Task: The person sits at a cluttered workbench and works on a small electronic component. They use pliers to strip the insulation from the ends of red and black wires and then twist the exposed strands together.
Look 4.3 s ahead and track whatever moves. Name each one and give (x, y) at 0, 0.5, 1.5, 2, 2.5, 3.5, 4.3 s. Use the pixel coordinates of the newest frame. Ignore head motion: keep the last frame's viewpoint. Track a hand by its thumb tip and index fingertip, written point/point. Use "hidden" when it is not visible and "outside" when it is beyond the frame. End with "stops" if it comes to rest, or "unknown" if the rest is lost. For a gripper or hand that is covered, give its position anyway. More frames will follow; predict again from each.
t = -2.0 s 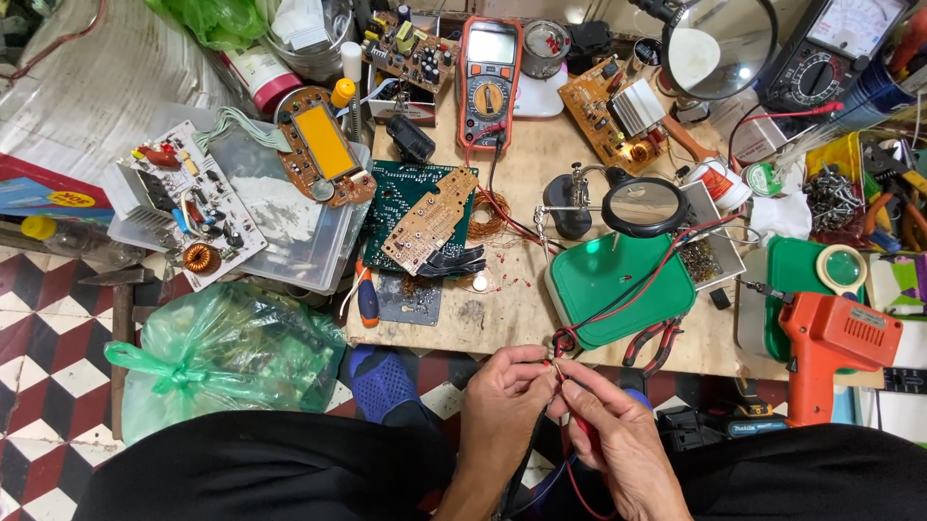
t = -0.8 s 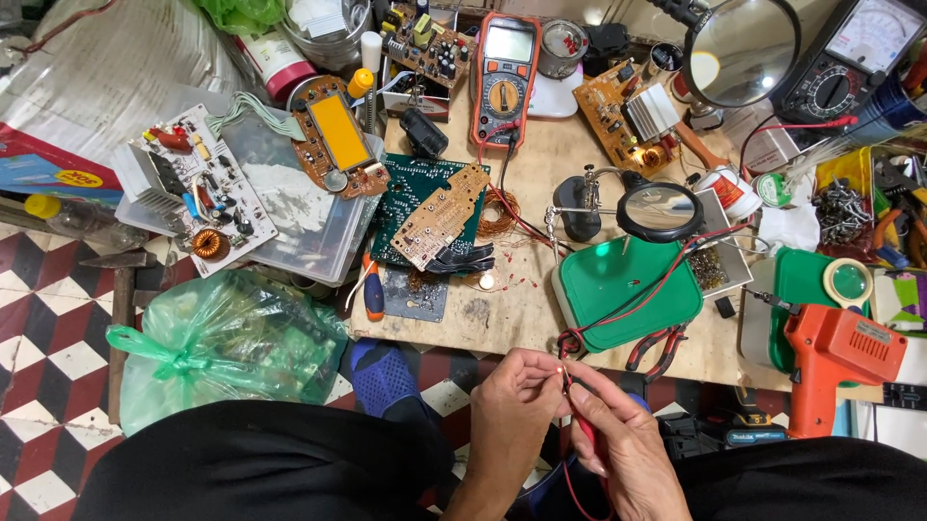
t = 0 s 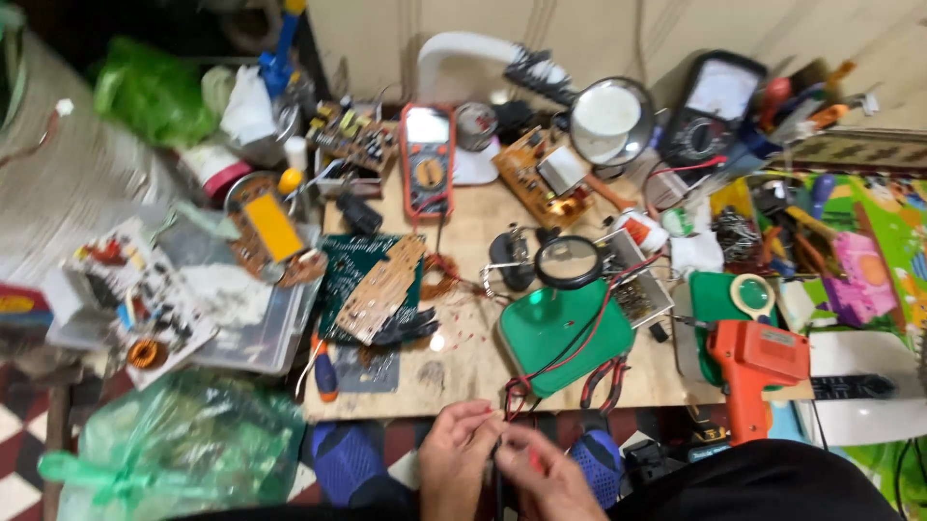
red-handled needle-nose pliers: (605, 379) (605, 379) (638, 443) (563, 478) (561, 487) (561, 494) (562, 497)
left hand: (499, 420)/(488, 405) (469, 401)/(464, 394) (498, 402)/(495, 386) (501, 409)/(500, 401) (504, 415)/(511, 400) (504, 418)/(515, 408) (503, 416)/(514, 410)
right hand: (500, 452)/(491, 430) (491, 471)/(485, 453) (657, 436)/(630, 414) (560, 513)/(536, 497) (561, 515)/(534, 514) (563, 520)/outside (560, 518)/outside

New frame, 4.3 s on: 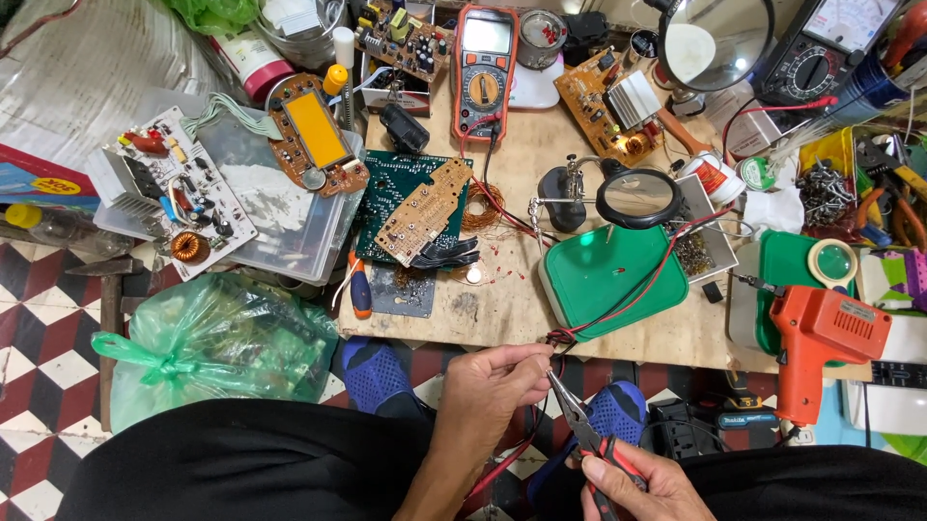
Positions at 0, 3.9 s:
red-handled needle-nose pliers: (591, 441) (614, 448)
tiny electronic component: (550, 368) (572, 375)
left hand: (545, 356)/(555, 351) (569, 363)/(578, 358)
right hand: (586, 460)/(563, 464) (615, 473)/(584, 468)

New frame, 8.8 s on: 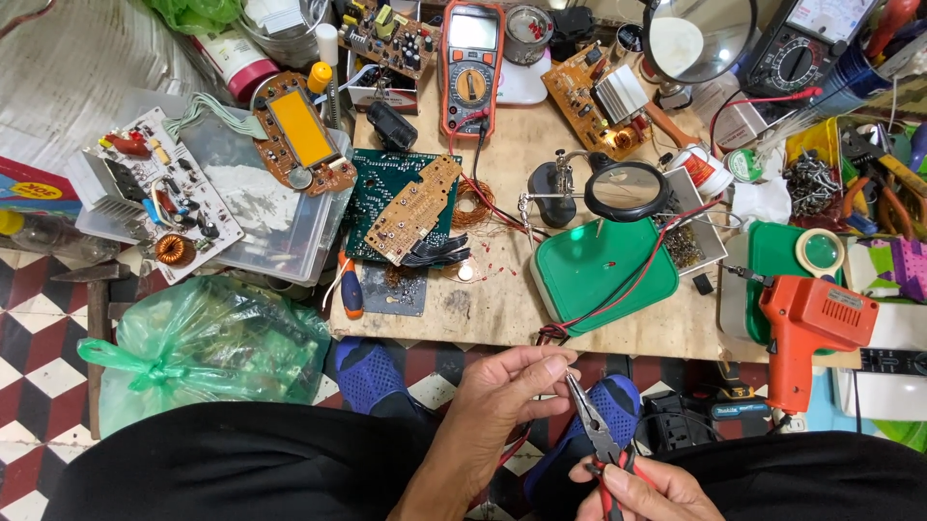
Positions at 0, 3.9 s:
left hand: (560, 359)/(578, 357) (565, 368)/(571, 375)

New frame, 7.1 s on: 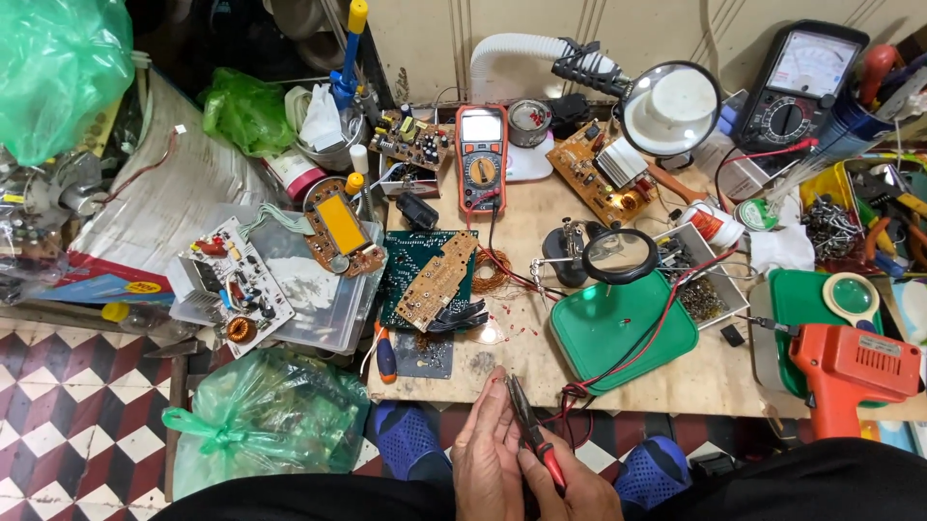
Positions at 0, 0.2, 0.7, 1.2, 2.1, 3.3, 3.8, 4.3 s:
red-handled needle-nose pliers: (535, 434) (539, 437) (538, 431) (539, 431) (543, 424) (543, 429) (585, 437) (703, 456)
left hand: (499, 389)/(501, 370) (499, 393)/(502, 376) (492, 385)/(504, 376) (485, 380)/(498, 373) (498, 387)/(507, 383) (509, 397)/(515, 395) (474, 391)/(470, 396) (537, 409)/(538, 413)
right hand: (527, 455)/(531, 422) (532, 455)/(536, 421) (531, 452)/(536, 416) (533, 448)/(540, 416) (533, 448)/(547, 412) (538, 446)/(539, 418) (575, 448)/(560, 450) (709, 451)/(679, 451)

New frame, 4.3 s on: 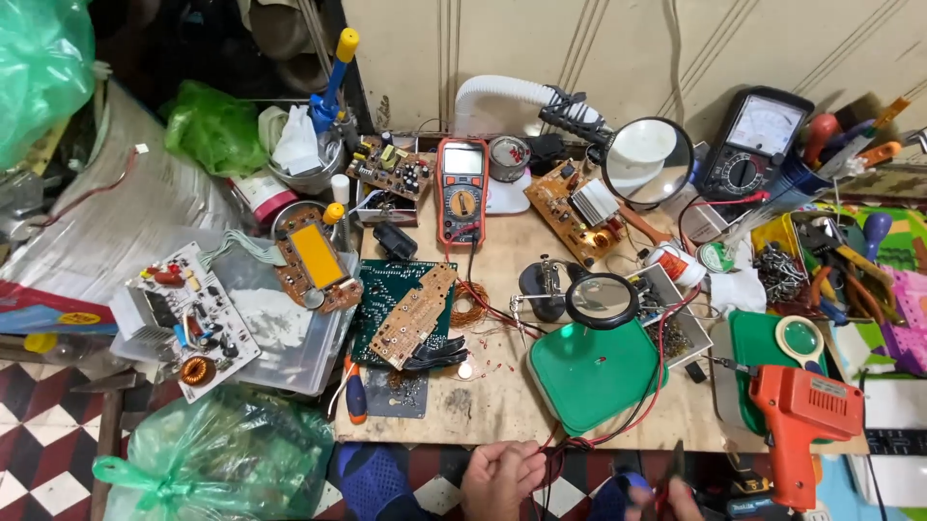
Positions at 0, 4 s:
left hand: (518, 443)/(517, 447) (247, 327)/(146, 358)
right hand: (674, 477)/(647, 478) (412, 404)/(414, 394)

